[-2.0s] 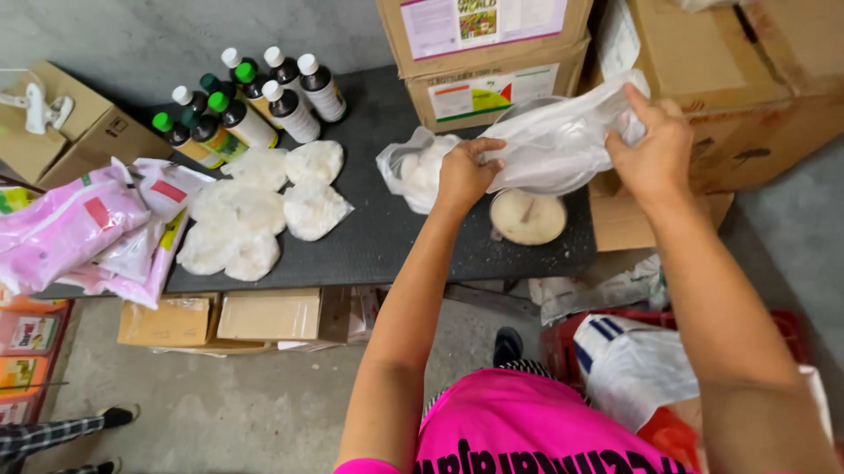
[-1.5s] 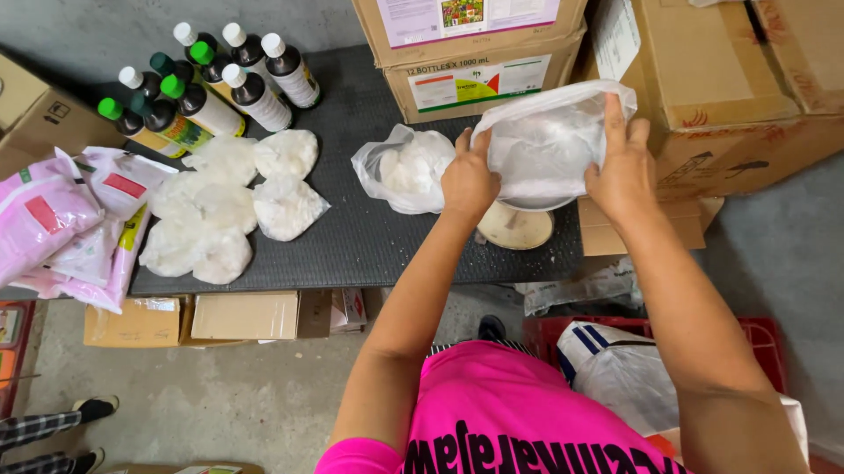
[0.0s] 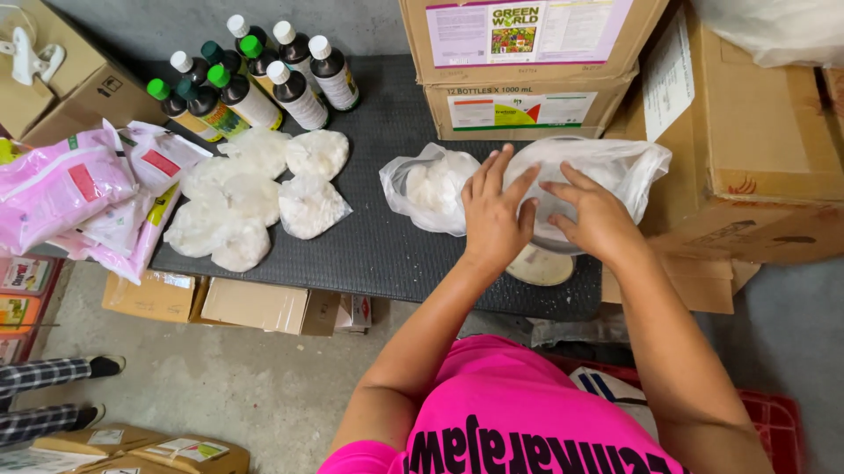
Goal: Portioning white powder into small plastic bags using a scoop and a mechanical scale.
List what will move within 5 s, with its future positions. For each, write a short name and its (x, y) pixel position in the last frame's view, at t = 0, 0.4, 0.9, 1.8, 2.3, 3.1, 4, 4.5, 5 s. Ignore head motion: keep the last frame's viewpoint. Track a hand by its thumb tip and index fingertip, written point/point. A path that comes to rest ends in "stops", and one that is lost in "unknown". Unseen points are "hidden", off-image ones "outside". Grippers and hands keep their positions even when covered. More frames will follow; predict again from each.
translucent white plastic bag: (593, 178) (570, 181) stops
red plastic scoop: outside outside outside (612, 465) (585, 458) outside (645, 425) outside (666, 444)
white woven sack with blue stripes: (615, 398) (615, 398) (615, 398) (615, 398) (615, 398) outside outside outside outside
left hand: (531, 202)/(536, 166) (514, 227)/(517, 192) (392, 270)/(379, 238) outside/(537, 439) outside/(610, 457) outside outside outside outside
right hand: (551, 223)/(543, 183) (544, 231)/(538, 186) (435, 302)/(440, 257) outside outside outside outside outside outside

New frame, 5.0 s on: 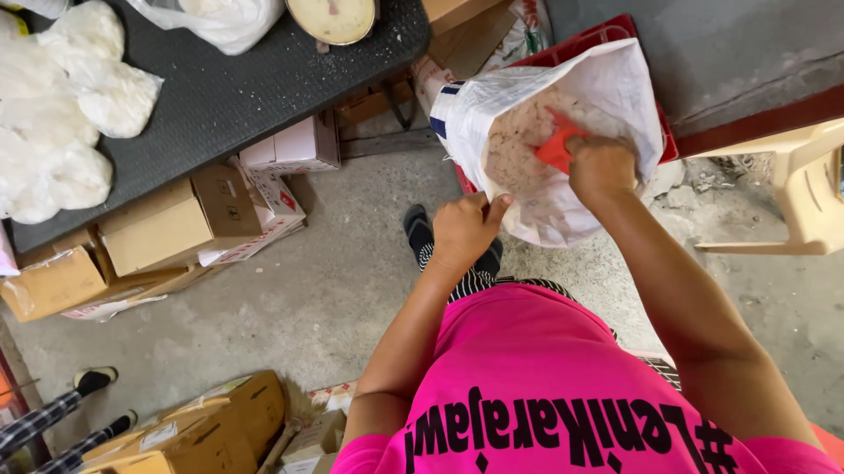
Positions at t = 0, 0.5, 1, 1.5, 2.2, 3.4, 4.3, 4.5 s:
red plastic scoop: (561, 142) (568, 162) (564, 97) outside outside outside (650, 150) (621, 177)
left hand: (509, 198)/(485, 219) (485, 178)/(467, 199) (348, 87)/(339, 110) outside outside outside (529, 157)/(522, 113) (533, 190)/(533, 145)
right hand: (575, 160)/(568, 153) (592, 181)/(608, 167) (617, 110)/(631, 97) outside outside outside (691, 175)/(710, 171) (640, 190)/(655, 170)

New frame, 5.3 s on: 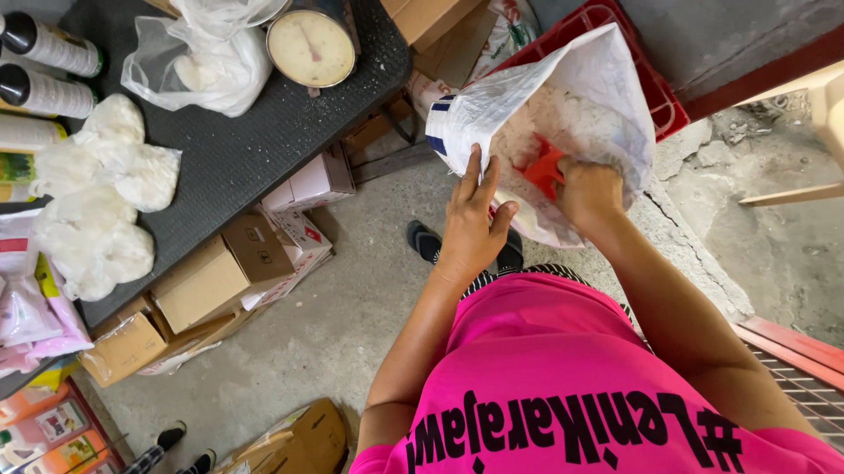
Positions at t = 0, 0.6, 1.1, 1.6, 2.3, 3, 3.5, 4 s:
translucent white plastic bag: (231, 12) (231, 12) (231, 12) (231, 12) outside outside stops
red plastic scoop: (543, 167) (581, 172) (609, 164) (414, 31) outside outside (554, 143) (547, 219)
white woven sack with blue stripes: (551, 134) (556, 136) (537, 164) stops
left hand: (516, 208)/(495, 159) (515, 214)/(499, 166) (453, 176)/(425, 133) (232, 95)/(179, 59) (204, 39)/(175, 17) outside (481, 106)/(489, 42) (556, 131)/(575, 75)
right hand: (554, 184)/(566, 173) (604, 186)/(618, 172) (659, 176)/(675, 154) (456, 18)/outside outside outside (560, 194)/(570, 202) (553, 248)/(570, 246)

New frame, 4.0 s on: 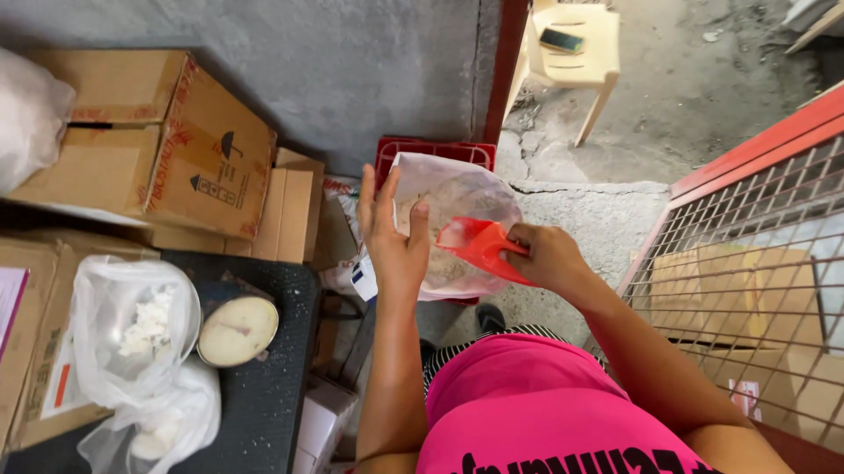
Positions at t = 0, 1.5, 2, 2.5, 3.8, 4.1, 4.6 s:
red plastic scoop: (483, 246) (384, 224) (431, 220) (464, 228) (468, 212) (453, 199) (288, 234)
white woven sack with blue stripes: (446, 224) (452, 203) (457, 199) (470, 216) (463, 201) (449, 214) (449, 214)
left hand: (423, 204)/(397, 171) (377, 266)/(360, 249) (393, 264)/(355, 237) (394, 261)/(373, 236) (398, 256)/(374, 235) (357, 276)/(337, 261) (169, 376)/(123, 378)
right hand: (507, 257)/(514, 244) (395, 240)/(378, 208) (457, 229)/(454, 215) (476, 242)/(483, 233) (495, 217)/(506, 204) (493, 203)/(503, 196) (316, 219)/(333, 208)

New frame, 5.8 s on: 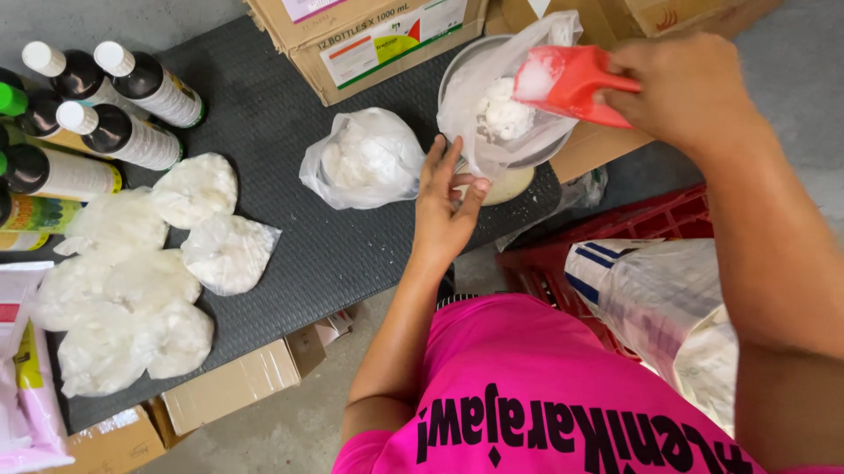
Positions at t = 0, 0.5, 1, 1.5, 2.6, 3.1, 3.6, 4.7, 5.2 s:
translucent white plastic bag: (498, 103) (503, 97) (503, 97) (503, 97) (503, 97) (503, 97) (503, 97) (496, 99) (487, 75)
red plastic scoop: (574, 84) (759, 211) outside (792, 347) (730, 347) (784, 386) (807, 391) (535, 91) (606, 102)
white woven sack with blue stripes: (666, 316) (666, 316) (666, 316) (694, 314) (694, 310) (694, 302) (664, 316) stops
left hand: (483, 182)/(459, 138) (611, 253)/(600, 204) (744, 392)/(757, 356) (758, 430)/(770, 384) (763, 438)/(775, 389) (757, 433)/(775, 388) (712, 362)/(713, 318) (498, 178)/(475, 139) (497, 175)/(468, 128)
right hand: (603, 97)/(615, 70) (795, 241)/(814, 249) outside (791, 369)/(791, 366) (736, 368)/(747, 362) (808, 412)/(826, 417) outside (558, 110)/(556, 106) (645, 130)/(663, 129)

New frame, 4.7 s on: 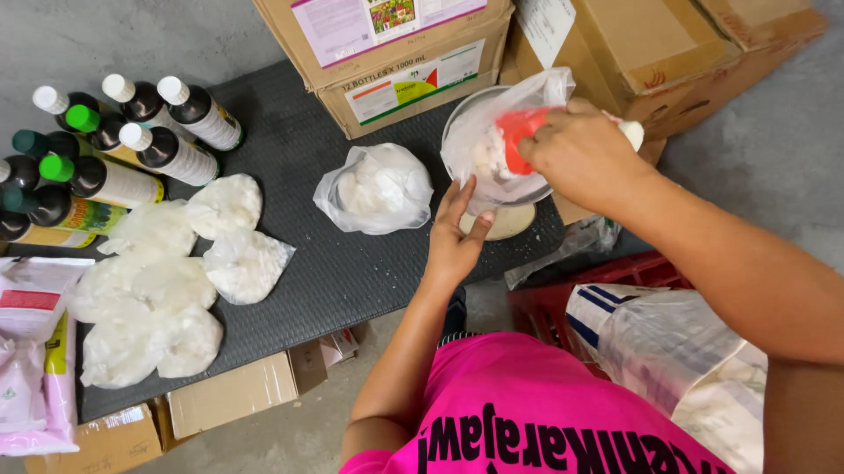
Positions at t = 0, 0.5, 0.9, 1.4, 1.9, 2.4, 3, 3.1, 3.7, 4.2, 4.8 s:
translucent white plastic bag: (498, 142) (492, 120) (492, 120) (492, 120) (492, 120) (492, 120) (492, 120) (492, 120) (492, 120) (492, 120) (491, 134)
red plastic scoop: (522, 138) (589, 150) (744, 249) outside (768, 445) (737, 431) (738, 420) (754, 430) outside (738, 305) (518, 145)
white woven sack with blue stripes: (679, 362) (679, 362) (679, 362) (679, 362) (699, 363) (701, 376) (707, 376) (708, 375) (688, 359) stops
left hand: (491, 214)/(472, 177) (485, 210)/(458, 168) (635, 293)/(632, 245) (812, 458)/(831, 414) (730, 437)/(741, 394) (766, 465)/(767, 429) (771, 470)/(768, 424) (765, 466)/(766, 423) (724, 417)/(724, 377) (535, 273)/(521, 240) (467, 205)/(452, 175)
right hand: (543, 156)/(541, 152) (624, 177)/(641, 176) (777, 292)/(789, 299) outside (781, 464)/(784, 453) (737, 463)/(749, 447) (745, 445)/(759, 436) (765, 457)/(777, 454) outside (791, 329)/(804, 330) (536, 153)/(542, 127)

